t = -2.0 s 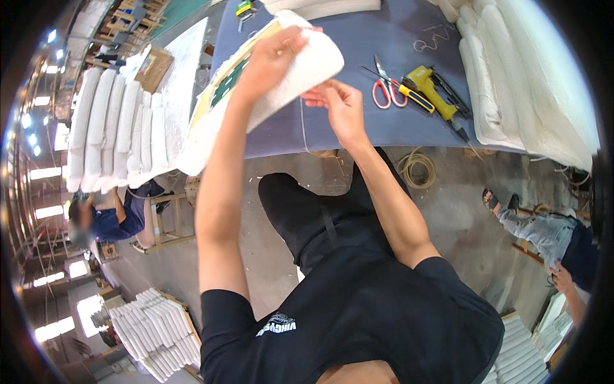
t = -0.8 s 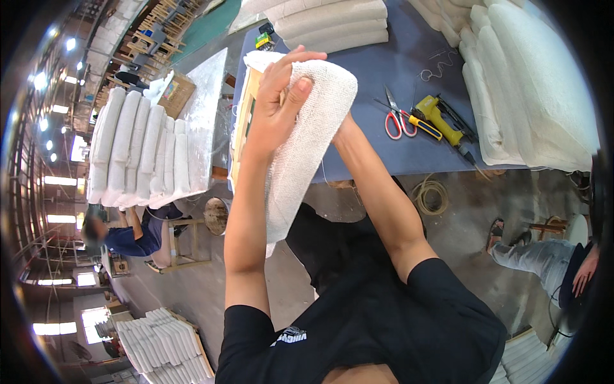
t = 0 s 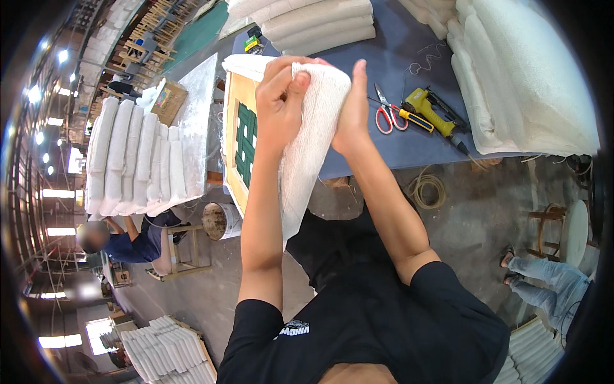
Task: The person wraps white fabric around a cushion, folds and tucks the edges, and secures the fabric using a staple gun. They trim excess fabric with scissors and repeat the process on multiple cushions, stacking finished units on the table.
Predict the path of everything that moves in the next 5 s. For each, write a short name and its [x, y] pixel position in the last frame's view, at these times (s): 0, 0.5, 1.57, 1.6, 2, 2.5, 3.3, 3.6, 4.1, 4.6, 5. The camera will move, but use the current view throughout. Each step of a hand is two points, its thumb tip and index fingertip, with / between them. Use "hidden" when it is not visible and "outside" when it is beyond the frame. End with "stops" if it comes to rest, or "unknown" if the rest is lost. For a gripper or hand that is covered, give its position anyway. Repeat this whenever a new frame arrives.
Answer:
white seat cushion with wooden frame and green webbing: [278, 139] [307, 141] [297, 154] [294, 155] [294, 155] [290, 154] [289, 159] stops
left hand: [311, 69]/[316, 67] [389, 95]/[384, 94] [369, 122]/[365, 122] [369, 128]/[365, 128] [378, 135]/[371, 136] [377, 136]/[376, 134] [376, 136]/[380, 134] [381, 135]/[373, 135] stops
right hand: [360, 63]/[309, 65] [403, 105]/[385, 99] [375, 133]/[366, 137] [372, 139]/[364, 144] [369, 160]/[372, 164] [374, 157]/[374, 132] [373, 156]/[366, 147] [394, 114]/[391, 110] [420, 119]/[424, 112] [357, 172]/[358, 159] [372, 163]/[379, 146]

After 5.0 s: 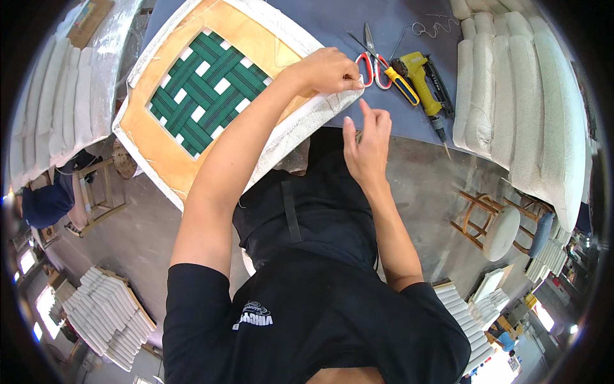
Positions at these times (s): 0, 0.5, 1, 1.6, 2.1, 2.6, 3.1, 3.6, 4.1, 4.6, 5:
white seat cushion with wooden frame and green webbing: [221, 96] [225, 96] [220, 99] [221, 100] [222, 99] [224, 101] [224, 95] [221, 98] [224, 90] [223, 84] [226, 83]
yellow pneumatic staple gun: [424, 82] [424, 82] [415, 74] [430, 125] [370, 125] [366, 123] [379, 128] [365, 116] [403, 166] [383, 123] [372, 105]
left hand: [361, 89]/[341, 84] [360, 90]/[345, 85] [359, 90]/[345, 86] [361, 88]/[345, 85] [365, 90]/[350, 86] [364, 91]/[352, 86] [362, 88]/[346, 83] [363, 88]/[351, 84] [360, 70]/[346, 67] stops
right hand: [339, 123]/[354, 104] [292, 131]/[317, 101] [412, 79]/[424, 74] [412, 114]/[414, 113] [352, 130]/[354, 120] [350, 130]/[354, 110] [362, 134]/[361, 123] [353, 123]/[356, 112] [387, 166]/[390, 156] [367, 128]/[375, 107] [354, 111]/[361, 90]

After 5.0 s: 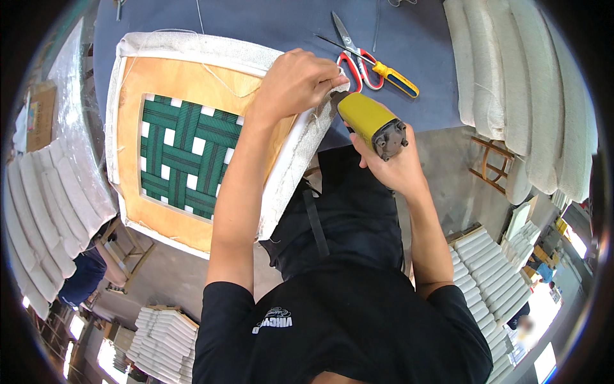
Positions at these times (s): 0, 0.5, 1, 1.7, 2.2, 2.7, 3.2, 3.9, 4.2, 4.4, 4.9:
yellow pneumatic staple gun: [370, 125] [373, 125] [370, 116] [384, 119] [380, 118] [380, 118] [380, 120] [382, 122] [384, 118] [385, 117] [418, 93]
left hand: [343, 82]/[329, 78] [343, 81]/[332, 78] [342, 82]/[330, 81] [346, 77]/[337, 70] [346, 78]/[336, 73] [346, 79]/[338, 75] [346, 79]/[338, 75] [346, 79]/[341, 74] [340, 80]/[346, 71] [342, 79]/[346, 71] [336, 72]/[331, 67]
right hand: [352, 139]/[354, 107] [356, 139]/[359, 109] [354, 131]/[358, 111] [363, 129]/[364, 119] [359, 126]/[360, 118] [358, 127]/[359, 116] [359, 129]/[360, 115] [360, 136]/[365, 108] [364, 128]/[362, 110] [365, 128]/[360, 112] [400, 88]/[400, 79]

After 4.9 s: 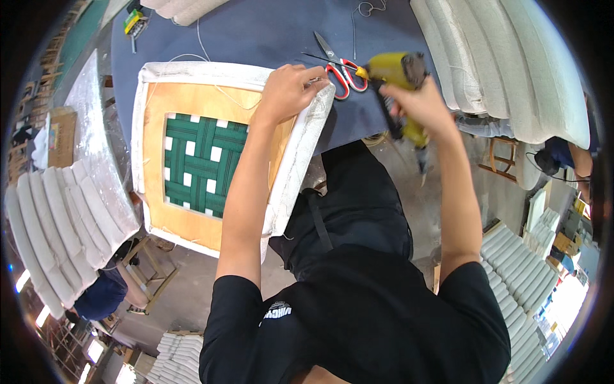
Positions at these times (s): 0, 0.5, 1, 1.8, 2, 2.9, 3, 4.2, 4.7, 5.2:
white seat cushion with wooden frame and green webbing: [219, 158] [224, 165] [212, 164] [253, 174] [244, 179] [242, 176] [241, 174] stops
yellow pneumatic staple gun: [399, 88] [403, 58] stops
red and white handled scissors: [338, 69] [338, 69] [335, 75] [398, 168] [383, 159] [386, 169] [381, 168] [333, 131] [340, 133] [340, 131]
left hand: [327, 82]/[323, 79] [323, 85]/[319, 78] [193, 236]/[185, 234] [250, 180]/[248, 181] [320, 95]/[303, 98] [331, 78]/[318, 76] [333, 77]/[321, 74] [329, 72]/[320, 75] stops
right hand: [382, 86]/[382, 80] [369, 62]/[370, 43] [346, 79]/[353, 62] [378, 177]/[382, 164] [364, 169]/[368, 155] [370, 150]/[367, 167] [367, 146]/[361, 167] [326, 103]/[321, 129] [328, 108]/[326, 131] [328, 103]/[324, 128]

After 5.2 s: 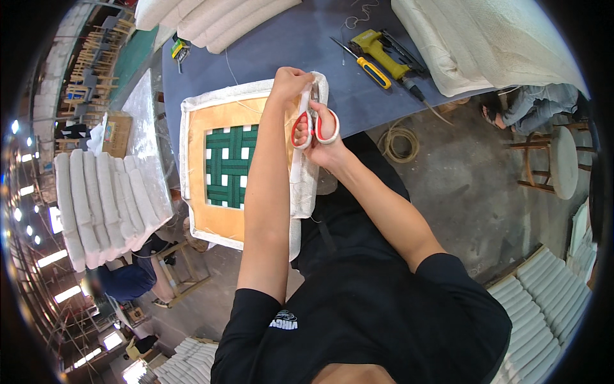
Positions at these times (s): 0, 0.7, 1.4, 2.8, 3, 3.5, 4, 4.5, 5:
white seat cushion with wooden frame and green webbing: [248, 163] [246, 165] [246, 166] [256, 167] [219, 146] [237, 132] [240, 126] [239, 124] [230, 119]
red and white handled scissors: [315, 117] [316, 115] [317, 116] [320, 98] [313, 151] [347, 172] [323, 194] [299, 200] [320, 189]
small white fabric scrap: hidden hidden hidden hidden hidden hidden hidden [290, 189] [284, 212]
left hand: [314, 75]/[311, 79] [312, 72]/[307, 75] [309, 70]/[311, 75] [218, 235]/[214, 232] [156, 177]/[144, 177] [293, 189]/[278, 182] [289, 188]/[297, 188] [289, 188]/[297, 188] [281, 215]/[288, 213]
right hand: [309, 99]/[306, 118] [310, 104]/[310, 119] [314, 105]/[313, 119] [316, 96]/[329, 92] [314, 146]/[324, 150] [351, 173]/[361, 171] [334, 190]/[352, 186] [311, 190]/[332, 184] [337, 184]/[353, 178]

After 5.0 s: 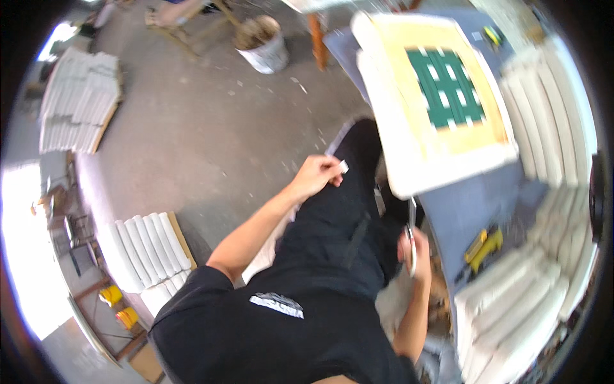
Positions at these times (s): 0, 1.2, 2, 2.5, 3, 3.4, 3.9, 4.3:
white seat cushion with wooden frame and green webbing: [436, 98] [436, 98] [397, 100] [410, 111] [404, 107] stops
red and white handled scissors: [411, 235] [474, 194] [482, 204] stops
left hand: [340, 165]/[341, 171] [319, 142]/[322, 136] [365, 148]/[367, 155] [426, 201]/[435, 201] [428, 192]/[436, 191] [426, 207]/[438, 206] [429, 201]/[437, 198] [427, 205]/[429, 202]
right hand: [400, 234]/[402, 243] [465, 189]/[475, 182] [442, 176]/[453, 164] [424, 221]/[428, 215] [425, 208]/[425, 209] stops

